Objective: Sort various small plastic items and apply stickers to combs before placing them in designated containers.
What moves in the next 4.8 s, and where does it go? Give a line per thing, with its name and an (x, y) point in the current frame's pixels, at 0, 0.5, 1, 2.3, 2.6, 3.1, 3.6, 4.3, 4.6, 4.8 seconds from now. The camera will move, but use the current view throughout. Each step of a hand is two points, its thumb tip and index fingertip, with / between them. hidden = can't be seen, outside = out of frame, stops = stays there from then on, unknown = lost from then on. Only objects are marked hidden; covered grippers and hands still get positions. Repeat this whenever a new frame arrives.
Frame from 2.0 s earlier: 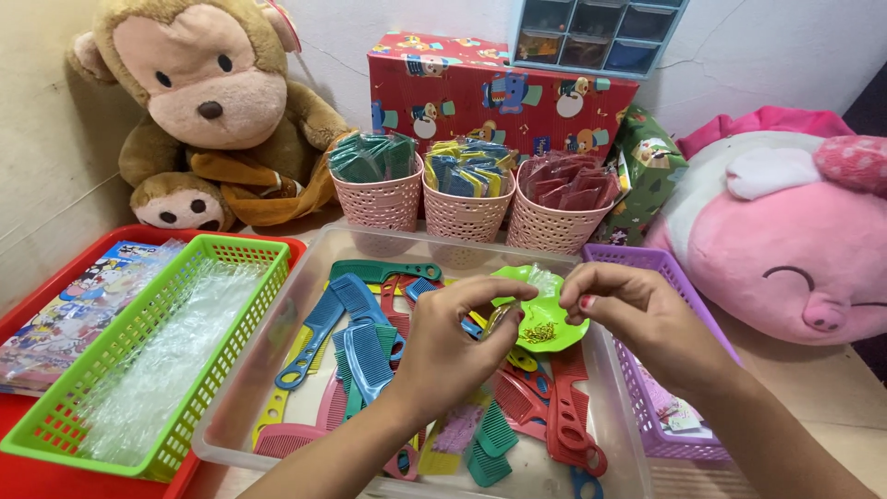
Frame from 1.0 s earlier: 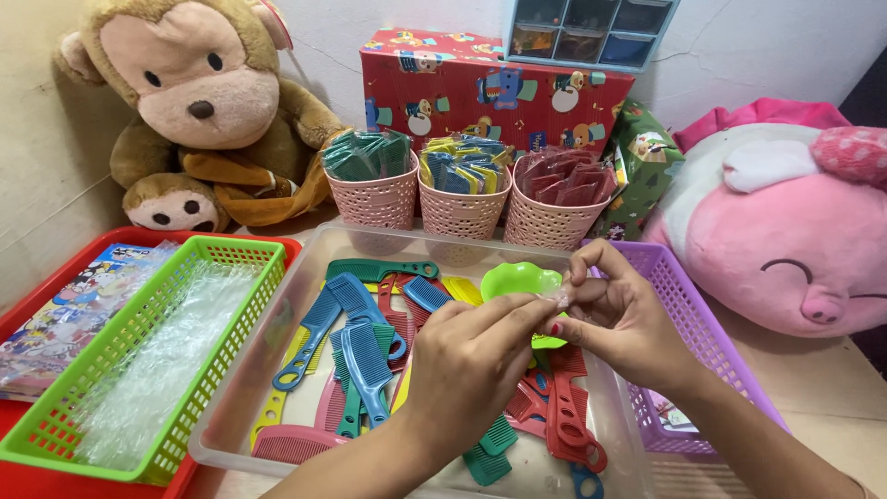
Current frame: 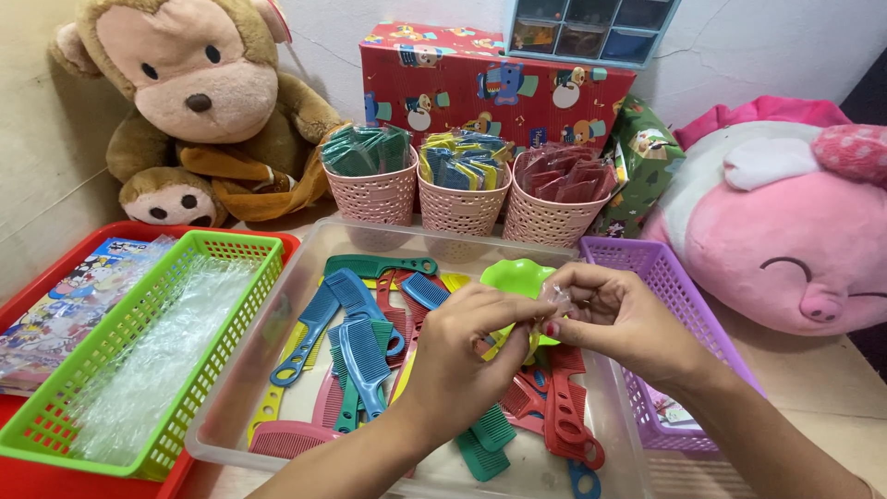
yellow comb in clear sleeve with pink label: (506, 353) (484, 388) (489, 398) (498, 403) (500, 412) (504, 420) (508, 423) (497, 424) (497, 401) (496, 405)
left hand: (533, 324)/(556, 309) (540, 320)/(549, 298) (528, 317)/(546, 302) (517, 318)/(499, 298) (529, 324)/(501, 339) (542, 328)/(527, 349) (535, 315)/(521, 338) (520, 312)/(502, 313) (521, 311)/(511, 299) (522, 320)/(525, 304)
right hand: (543, 327)/(544, 305) (542, 318)/(543, 287) (542, 321)/(540, 269) (533, 331)/(527, 311) (536, 325)/(525, 326) (548, 322)/(535, 319) (549, 317)/(539, 311) (540, 314)/(531, 305) stops

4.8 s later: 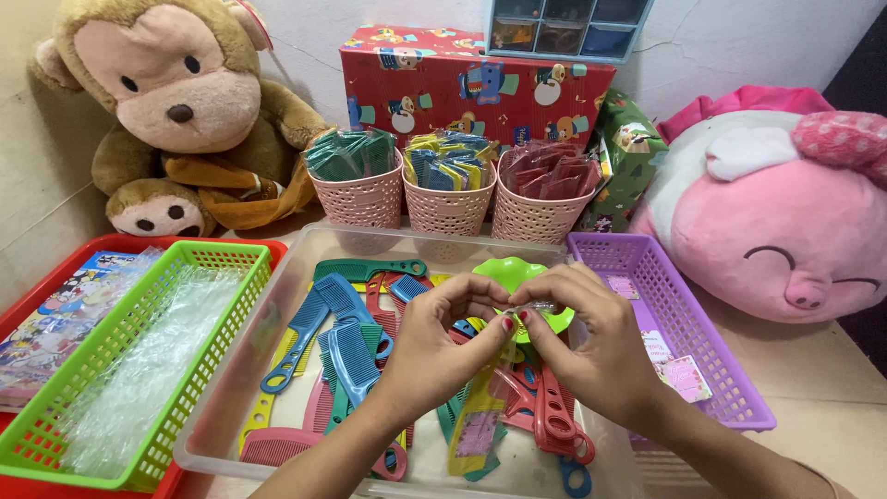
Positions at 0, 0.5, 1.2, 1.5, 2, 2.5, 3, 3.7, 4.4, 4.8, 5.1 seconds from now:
yellow comb in clear sleeve with pink label: (484, 405) (441, 410) (433, 421) (379, 362) (378, 357) (392, 389) (382, 399) (377, 408) (392, 407) (455, 347) (455, 349)
left hand: (508, 319)/(510, 303) (506, 319)/(516, 315) (529, 382)/(516, 395) (499, 326)/(502, 330) (492, 321)/(502, 326) (499, 338)/(502, 343) (498, 314)/(506, 315) (494, 323)/(497, 329) (494, 350)/(496, 361) (485, 341)/(493, 341) (493, 342)/(495, 342)
right hand: (522, 309)/(513, 305) (520, 315)/(510, 311) (547, 396)/(528, 384) (531, 339)/(518, 325) (518, 339)/(522, 331) (509, 340)/(516, 339) (527, 318)/(516, 329) (514, 323)/(511, 323) (495, 355)/(490, 351) (505, 335)/(499, 329) (512, 342)/(505, 332)

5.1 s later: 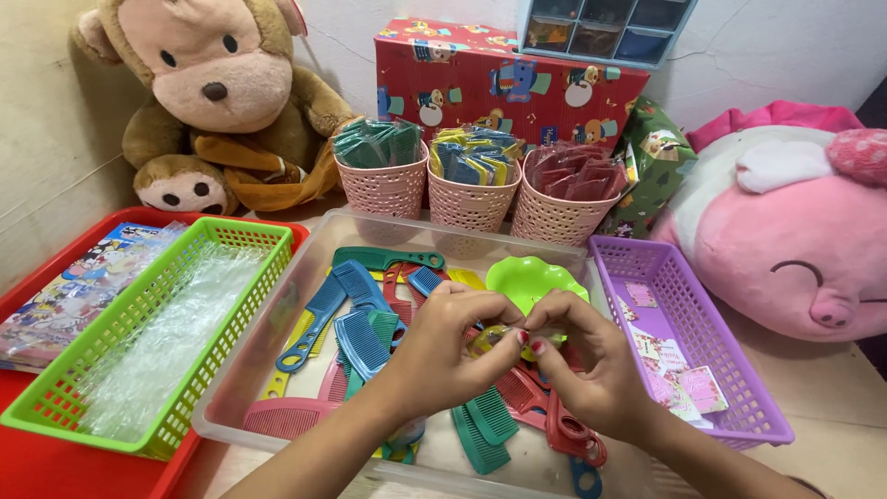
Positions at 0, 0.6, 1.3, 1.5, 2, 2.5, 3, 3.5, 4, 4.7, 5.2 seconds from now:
yellow comb in clear sleeve with pink label: (478, 344) (430, 415) (428, 415) (429, 413) (476, 346) (532, 263) (545, 325) (490, 251) (499, 248) stops
left hand: (518, 339)/(520, 339) (532, 365)/(531, 374) (527, 402)/(531, 408) (522, 400)/(525, 406) (459, 256)/(459, 254) (422, 270)/(419, 247) (524, 320)/(521, 331) (491, 293)/(490, 286) (498, 295)/(498, 279) (512, 319)/(509, 286) (501, 315)/(515, 270)
right hand: (535, 341)/(529, 330) (540, 357)/(538, 364) (541, 407)/(542, 405) (543, 412)/(537, 411) (525, 356)/(540, 287) (609, 270)/(623, 249) (595, 283)/(589, 265) (521, 326)/(520, 303) (523, 320)/(526, 313) (527, 317)/(530, 313) (527, 314)/(526, 312)

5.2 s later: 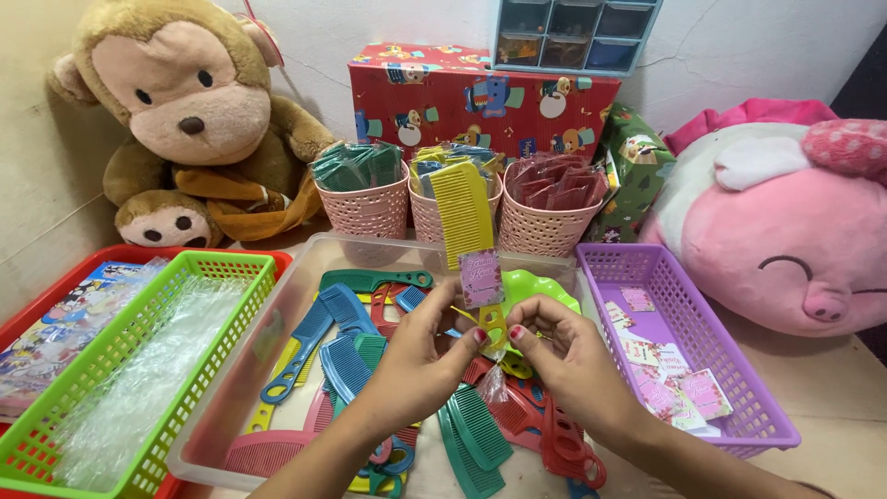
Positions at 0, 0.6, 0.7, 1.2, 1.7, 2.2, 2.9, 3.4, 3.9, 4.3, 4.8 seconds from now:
yellow comb in clear sleeve with pink label: (477, 266) (460, 259) (462, 257) (434, 246) (463, 256) (502, 272) (509, 275) (503, 285) (509, 299) (539, 287) (549, 295)
left hand: (480, 332)/(491, 285) (483, 322)/(481, 283) (484, 323)/(479, 288) (462, 308)/(463, 271) (472, 317)/(483, 276) (496, 349)/(500, 306) (490, 365)/(496, 321) (495, 362)/(492, 334) (488, 350)/(494, 330) (485, 359)/(470, 302) (485, 364)/(458, 276)
right hand: (508, 330)/(507, 328) (500, 339)/(505, 345) (501, 338)/(503, 346) (511, 332)/(513, 348) (503, 335)/(505, 341) (507, 330)/(492, 310) (495, 328)/(496, 320) (498, 339)/(491, 325) (498, 343)/(489, 318) (524, 320)/(520, 304) (524, 315)/(512, 313)

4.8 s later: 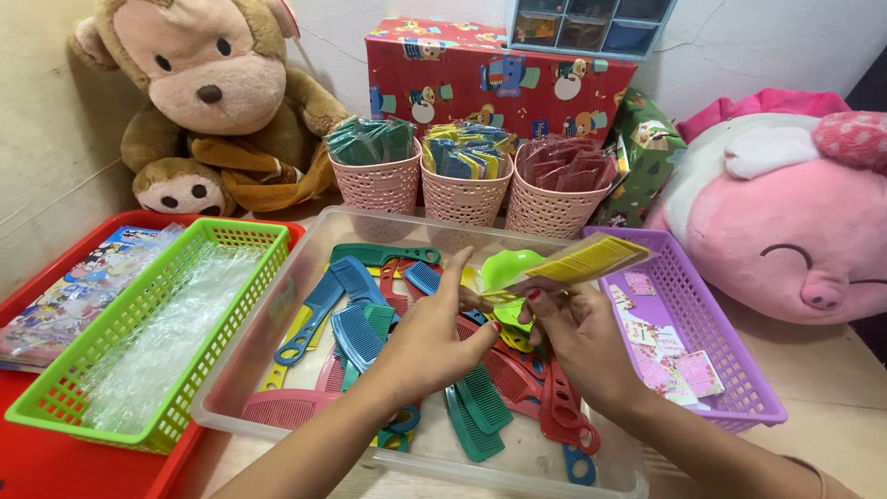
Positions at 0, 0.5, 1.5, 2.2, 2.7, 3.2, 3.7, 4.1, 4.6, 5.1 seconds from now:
yellow comb in clear sleeve with pink label: (557, 272) (541, 269) (521, 131) (472, 107) (478, 116) hidden hidden hidden hidden hidden
left hand: (493, 334)/(469, 250) (491, 338)/(495, 248) (447, 203)/(448, 148) (466, 134)/(459, 54) (458, 137)/(479, 67) (454, 157)/(463, 133) (459, 162)/(459, 157) (461, 161)/(456, 159) (450, 174)/(459, 164) (535, 160)/(506, 147)
right hand: (531, 290)/(520, 288) (524, 297)/(516, 305) (495, 186)/(488, 165) (470, 157)/(477, 139) (470, 132)/(505, 82) (469, 171)/(464, 131) (470, 183)/(458, 157) (475, 181)/(457, 165) (462, 192)/(460, 156) (453, 206)/(452, 169)

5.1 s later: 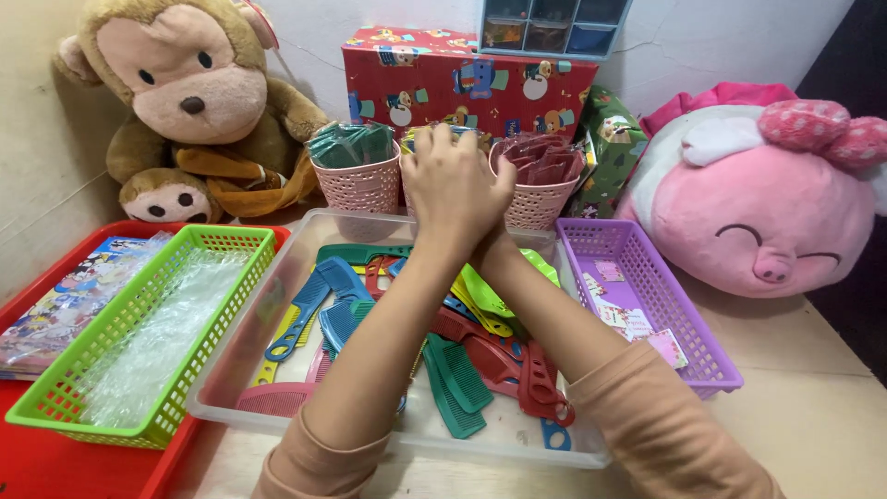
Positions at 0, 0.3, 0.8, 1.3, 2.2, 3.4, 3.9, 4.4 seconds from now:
left hand: (503, 166)/(475, 155) (546, 189)/(511, 206) (525, 279)/(484, 229) (519, 294)/(475, 261) (506, 284)/(468, 296) (525, 293)/(493, 326) (480, 300)/(485, 338) (429, 294)/(425, 335)
right hand: (430, 213)/(427, 178) (454, 238)/(451, 205) (496, 312)/(492, 285) (487, 328)/(480, 306) (480, 345)/(470, 331) (457, 301)/(443, 301) (438, 338)/(432, 328) (481, 304)/(453, 319)

